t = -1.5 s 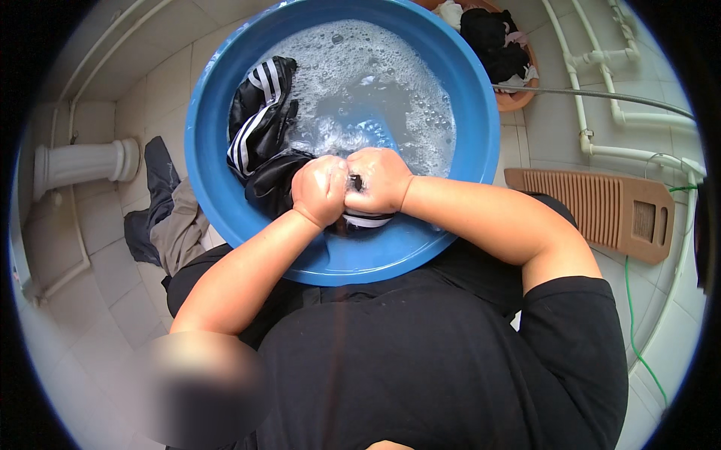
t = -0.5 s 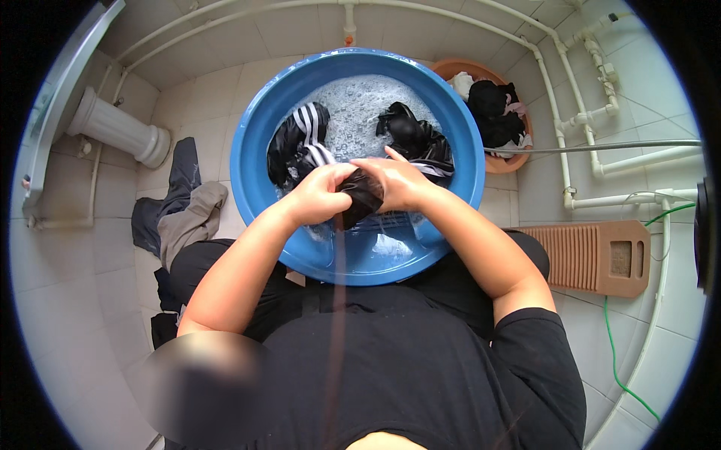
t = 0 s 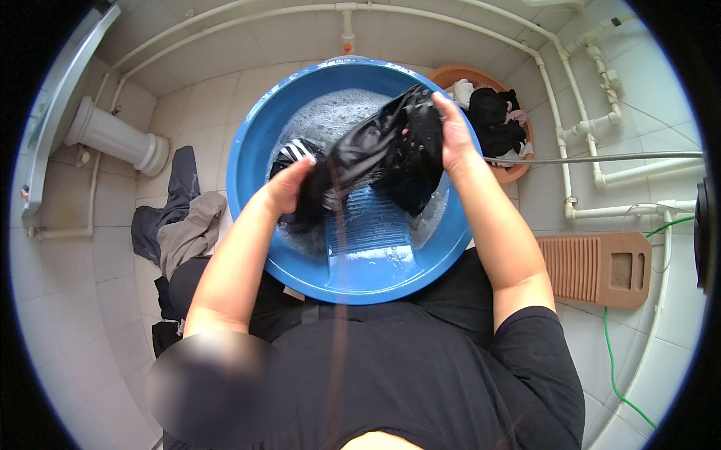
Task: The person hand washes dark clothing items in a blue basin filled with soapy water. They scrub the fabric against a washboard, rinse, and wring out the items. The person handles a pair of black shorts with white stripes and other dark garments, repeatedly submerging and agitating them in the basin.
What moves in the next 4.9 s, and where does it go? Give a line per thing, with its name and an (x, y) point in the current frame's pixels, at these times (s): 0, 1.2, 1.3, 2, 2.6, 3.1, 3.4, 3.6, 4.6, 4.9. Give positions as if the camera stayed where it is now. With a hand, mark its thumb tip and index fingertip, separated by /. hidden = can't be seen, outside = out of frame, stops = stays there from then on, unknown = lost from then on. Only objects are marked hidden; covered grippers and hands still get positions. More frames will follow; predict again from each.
black shorts with white stripes: (363, 155) (343, 162) (344, 163) (352, 204) (356, 197) (359, 199) (357, 198) (358, 192) (337, 175) (338, 166)
left hand: (311, 156)/(339, 166) (293, 151)/(289, 137) (295, 151)/(288, 137) (344, 194)/(347, 179) (348, 189)/(347, 185) (348, 193)/(347, 186) (350, 181)/(343, 181) (341, 187)/(332, 185) (288, 187)/(273, 179) (288, 181)/(289, 187)
right hand: (434, 92)/(413, 100) (379, 186)/(381, 162) (375, 193)/(377, 171) (352, 207)/(362, 179) (359, 198)/(364, 183) (358, 195)/(365, 178) (359, 187)/(371, 175) (371, 186)/(381, 162) (379, 196)/(374, 178) (358, 223)/(350, 204)

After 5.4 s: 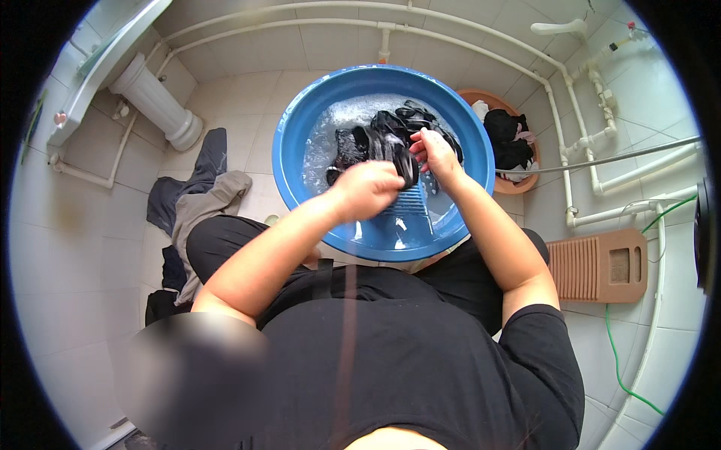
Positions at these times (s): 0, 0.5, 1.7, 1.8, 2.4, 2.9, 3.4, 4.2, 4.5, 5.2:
black shorts with white stripes: (383, 144) (385, 162) (388, 151) (388, 150) (371, 142) (361, 135) (359, 144) (380, 119) (377, 175) (386, 172)
left hand: (395, 194)/(398, 187) (400, 237)/(410, 224) (343, 187)/(330, 178) (350, 185)/(334, 161) (312, 134)/(318, 142) (322, 122)/(329, 123) (312, 120)/(337, 118) (279, 115)/(274, 107) (317, 194)/(313, 181) (342, 198)/(340, 181)
right hand: (418, 133)/(409, 142) (401, 155)/(400, 147) (414, 177)/(429, 181) (412, 168)/(421, 172) (398, 143)/(396, 143) (385, 134)/(394, 105) (377, 167)/(376, 141) (495, 61)/(490, 57) (453, 172)/(447, 167) (432, 203)/(429, 183)

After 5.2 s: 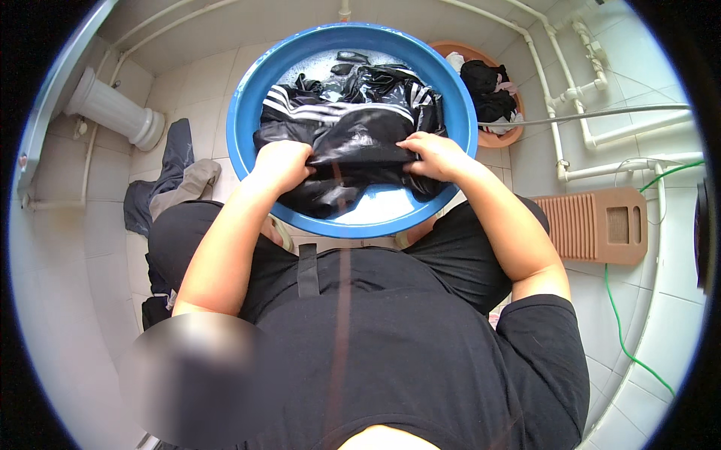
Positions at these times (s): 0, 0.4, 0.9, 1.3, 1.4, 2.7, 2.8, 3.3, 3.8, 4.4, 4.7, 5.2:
black shorts with white stripes: (355, 137) (340, 119) (347, 121) (351, 121) (352, 120) (334, 131) (344, 125) (344, 125) (341, 134) (347, 134) (342, 122) (324, 125)
left hand: (309, 172)/(305, 154) (261, 85)/(301, 71) (325, 121)/(344, 128) (333, 123)/(346, 128) (333, 125)/(345, 130) (291, 105)/(306, 92) (297, 108)/(307, 100) (325, 117)/(343, 127) (328, 132)/(341, 145) (343, 147)/(329, 120) (348, 137)/(342, 120) (310, 128)/(334, 120)
right hand: (410, 166)/(405, 144) (390, 143)/(388, 130) (322, 160)/(341, 159) (348, 130)/(355, 144) (339, 142)/(351, 155) (386, 143)/(389, 121) (390, 132)/(383, 114) (338, 142)/(345, 152) (318, 173)/(334, 178) (400, 130)/(409, 125) (397, 118)/(405, 110) (317, 156)/(321, 137)

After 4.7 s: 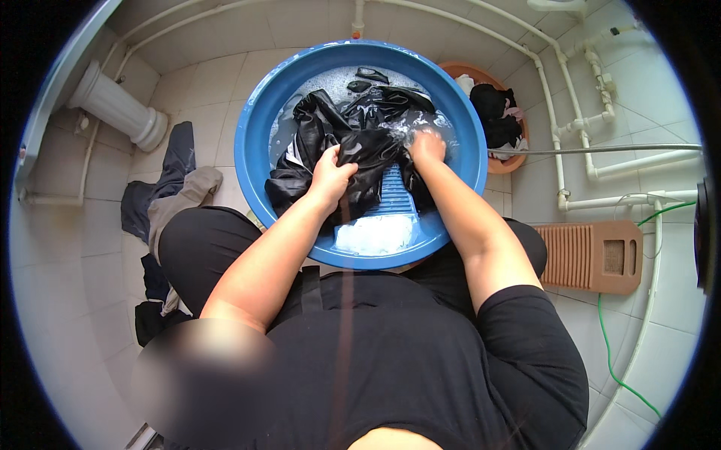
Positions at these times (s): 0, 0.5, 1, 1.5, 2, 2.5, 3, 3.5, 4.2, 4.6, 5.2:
black shorts with white stripes: (351, 144) (336, 150) (350, 154) (352, 162) (351, 156) (336, 147) (345, 157) (350, 149) (359, 144) (346, 142) (342, 154)
left hand: (358, 162)/(352, 144) (320, 151)/(346, 144) (340, 147)/(355, 150) (370, 154)/(374, 157) (306, 133)/(330, 133) (334, 142)/(348, 148) (303, 126)/(321, 126) (310, 131)/(308, 125) (348, 130)/(358, 130) (345, 147)/(348, 140) (358, 194)/(339, 174)
right hand: (406, 143)/(414, 135) (328, 184)/(334, 164) (349, 163)/(354, 159) (385, 138)/(387, 136) (401, 148)/(408, 141) (322, 177)/(341, 169) (422, 132)/(430, 124) (424, 114)/(414, 121) (397, 144)/(397, 133) (358, 163)/(362, 154) (386, 146)/(397, 140)

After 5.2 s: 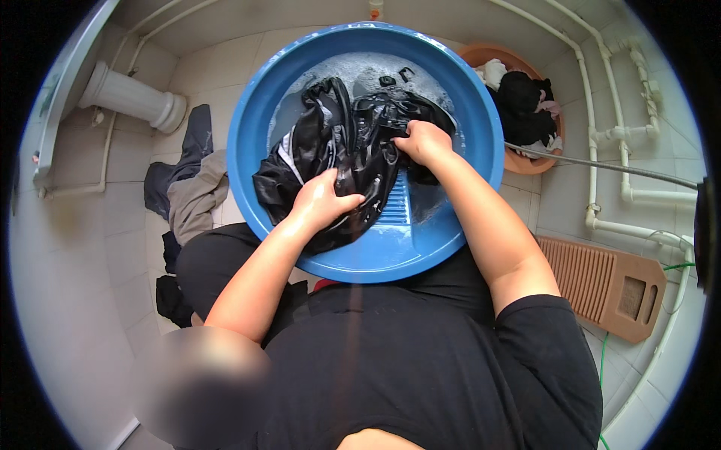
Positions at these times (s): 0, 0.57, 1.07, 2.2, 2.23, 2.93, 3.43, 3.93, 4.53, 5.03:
black shorts with white stripes: (344, 152) (343, 154) (366, 151) (342, 147) (342, 147) (347, 150) (348, 147) (326, 149) (334, 147) (351, 148)
left hand: (356, 198)/(339, 174) (322, 145)/(327, 132) (373, 161)/(358, 145) (344, 139)/(354, 152) (343, 139)/(351, 153) (330, 139)/(341, 154) (320, 128)/(334, 123) (324, 122)/(340, 134) (327, 132)/(346, 135) (346, 139)/(348, 132)
right hand: (394, 143)/(409, 135) (386, 167)/(395, 167) (439, 161)/(448, 163) (323, 165)/(333, 179) (312, 173)/(323, 186) (313, 166)/(323, 179) (401, 156)/(414, 149) (330, 164)/(342, 148) (326, 162)/(336, 157) (419, 151)/(430, 153)

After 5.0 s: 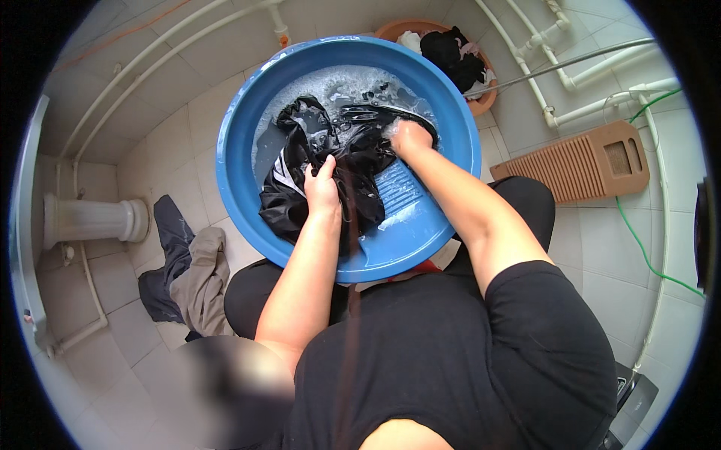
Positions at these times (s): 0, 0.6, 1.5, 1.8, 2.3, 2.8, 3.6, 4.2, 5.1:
left hand: (330, 153)/(327, 148) (334, 155)/(342, 153) (322, 148)/(330, 145) (320, 158)/(338, 161) (340, 158)/(355, 162) (328, 147)/(339, 143) (327, 152)/(339, 154) (331, 149)/(330, 147) (327, 158)/(336, 156)
right hand: (388, 138)/(397, 135) (340, 147)/(358, 157) (364, 149)/(373, 136) (324, 205)/(333, 190) (349, 140)/(363, 149) (374, 119)/(389, 121) (329, 172)/(344, 172) (376, 119)/(392, 119) (328, 162)/(343, 170)

